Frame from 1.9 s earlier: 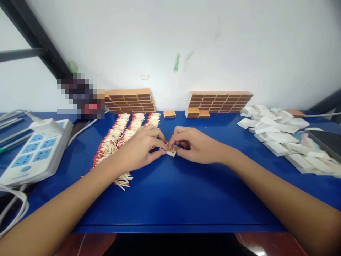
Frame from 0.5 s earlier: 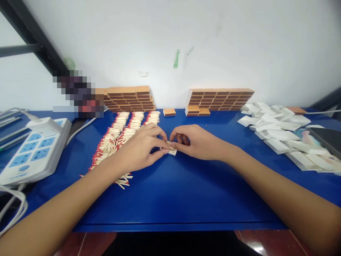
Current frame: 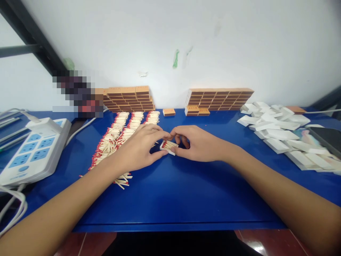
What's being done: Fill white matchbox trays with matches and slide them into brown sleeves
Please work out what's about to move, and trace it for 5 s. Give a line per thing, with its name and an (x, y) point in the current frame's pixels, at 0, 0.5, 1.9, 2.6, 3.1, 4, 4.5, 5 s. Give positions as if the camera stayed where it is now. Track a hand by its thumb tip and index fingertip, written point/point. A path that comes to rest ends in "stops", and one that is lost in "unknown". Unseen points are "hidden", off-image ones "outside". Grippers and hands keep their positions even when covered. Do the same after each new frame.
white matchbox tray: (169, 147) (169, 147) (168, 147) (169, 147) (169, 148) (169, 146) (169, 146) (157, 127)
left hand: (168, 151)/(171, 141) (167, 152)/(170, 142) (166, 153)/(164, 145) (167, 152)/(164, 144) (167, 153)/(166, 145) (167, 152)/(169, 140) (168, 153)/(170, 138) (155, 134)/(155, 117)
right hand: (171, 150)/(172, 145) (173, 147)/(172, 141) (170, 147)/(173, 148) (172, 146)/(175, 147) (176, 146)/(176, 148) (175, 144)/(172, 146) (178, 147)/(175, 151) (173, 140)/(167, 140)

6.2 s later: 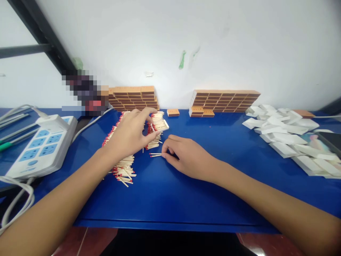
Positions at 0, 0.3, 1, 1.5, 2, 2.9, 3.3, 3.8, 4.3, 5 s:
white matchbox tray: (160, 126) (161, 126) (168, 138) (161, 127) (158, 124) (159, 125) (159, 126) (162, 130) (170, 138) (160, 126)
small bunch of matches: (156, 154) (154, 155) (169, 136) hidden hidden hidden hidden hidden hidden hidden
small bunch of matches: hidden hidden hidden hidden hidden (152, 154) (153, 152) (163, 142) (169, 136) hidden
left hand: (157, 132)/(158, 114) (157, 132)/(158, 114) (164, 143)/(168, 122) (160, 132)/(159, 113) (157, 130)/(156, 110) (157, 131)/(157, 112) (156, 132)/(157, 112) (159, 135)/(160, 115) (167, 143)/(170, 122) (158, 131)/(158, 112)
right hand: (167, 153)/(166, 157) (162, 155)/(162, 155) (175, 136)/(175, 137) (171, 137)/(170, 139) (169, 139)/(170, 142) (159, 151)/(158, 151) (159, 150)/(159, 152) (170, 139)/(171, 143) (176, 136)/(175, 139) (159, 150)/(160, 151)

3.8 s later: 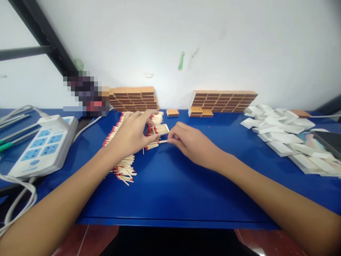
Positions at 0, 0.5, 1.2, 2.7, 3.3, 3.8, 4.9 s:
white matchbox tray: (161, 130) (170, 137) (160, 126) (163, 130) (161, 129) (161, 130) (159, 124)
small bunch of matches: (163, 142) (169, 136) hidden hidden hidden hidden hidden
left hand: (159, 135)/(160, 115) (167, 142)/(170, 122) (158, 131)/(157, 112) (161, 135)/(163, 117) (157, 133)/(160, 114) (159, 134)/(159, 116) (158, 130)/(154, 111)
right hand: (170, 139)/(171, 142) (176, 135)/(175, 138) (159, 149)/(160, 151) (166, 146)/(165, 146) (157, 149)/(158, 151) (164, 144)/(167, 146) (158, 146)/(159, 146)

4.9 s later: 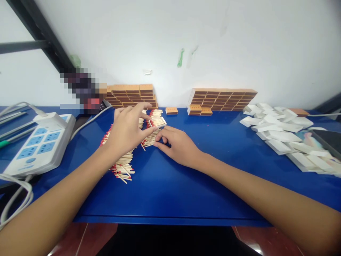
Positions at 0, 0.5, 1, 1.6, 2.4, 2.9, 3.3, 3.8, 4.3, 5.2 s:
white matchbox tray: (158, 122) (158, 122) (160, 128) (168, 140) (170, 140) (169, 141) (168, 140) (170, 136) (171, 134) hidden
brown matchbox sleeve: (172, 111) (172, 111) (172, 111) (172, 111) (172, 111) (172, 111) (170, 109) (192, 131) (189, 130) (182, 138)
small bunch of matches: hidden (150, 147) (159, 146) (167, 138) hidden hidden hidden hidden hidden hidden
left hand: (156, 128)/(153, 108) (155, 128)/(153, 108) (158, 131)/(156, 112) (168, 147)/(165, 139) (166, 140)/(167, 135) (165, 137)/(168, 130) (170, 149)/(168, 135) (166, 141)/(164, 135) (166, 140)/(168, 131) (171, 159)/(176, 131)
right hand: (157, 144)/(158, 144) (159, 146)/(159, 147) (166, 142)/(167, 144) (174, 138)/(174, 141) (175, 138)/(175, 139) (173, 137)/(173, 138) (175, 117)/(173, 110) (196, 137)/(189, 129) (191, 140)/(184, 128) (186, 150)/(175, 135)

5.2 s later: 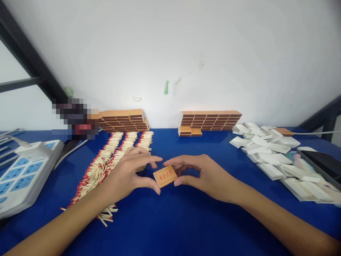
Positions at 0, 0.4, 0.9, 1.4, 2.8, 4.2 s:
brown matchbox sleeve: (165, 176) (175, 155) (197, 129) stops
white matchbox tray: hidden hidden hidden hidden (252, 127) (175, 194)
left hand: (159, 193)/(163, 161) (161, 182)/(161, 160) (158, 169)/(162, 165) (156, 168)/(161, 164) (154, 166)/(158, 163) (163, 207)/(162, 208)
right hand: (172, 185)/(162, 167) (185, 158)/(178, 146) (199, 131)/(201, 127) (198, 143)/(202, 144) (251, 133)/(260, 136) (153, 159)/(158, 163)

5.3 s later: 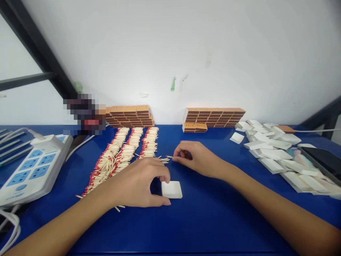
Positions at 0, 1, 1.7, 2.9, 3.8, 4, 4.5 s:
white matchbox tray: (172, 189) (165, 163) (154, 145) (162, 158) (163, 153) (164, 155) (167, 161)
small bunch of matches: hidden hidden (162, 161) (176, 157) (175, 158) (176, 157) (171, 156)
left hand: (169, 204)/(167, 188) (163, 173)/(159, 159) (154, 152)/(149, 134) (160, 163)/(161, 143) (161, 160)/(160, 141) (163, 162)/(162, 142) (166, 169)/(166, 146)
right hand: (174, 159)/(176, 161) (182, 154)/(184, 157) (167, 161)/(168, 162) (181, 154)/(184, 158) (181, 158)/(185, 161) (182, 157)/(183, 156) (178, 155)/(179, 157)

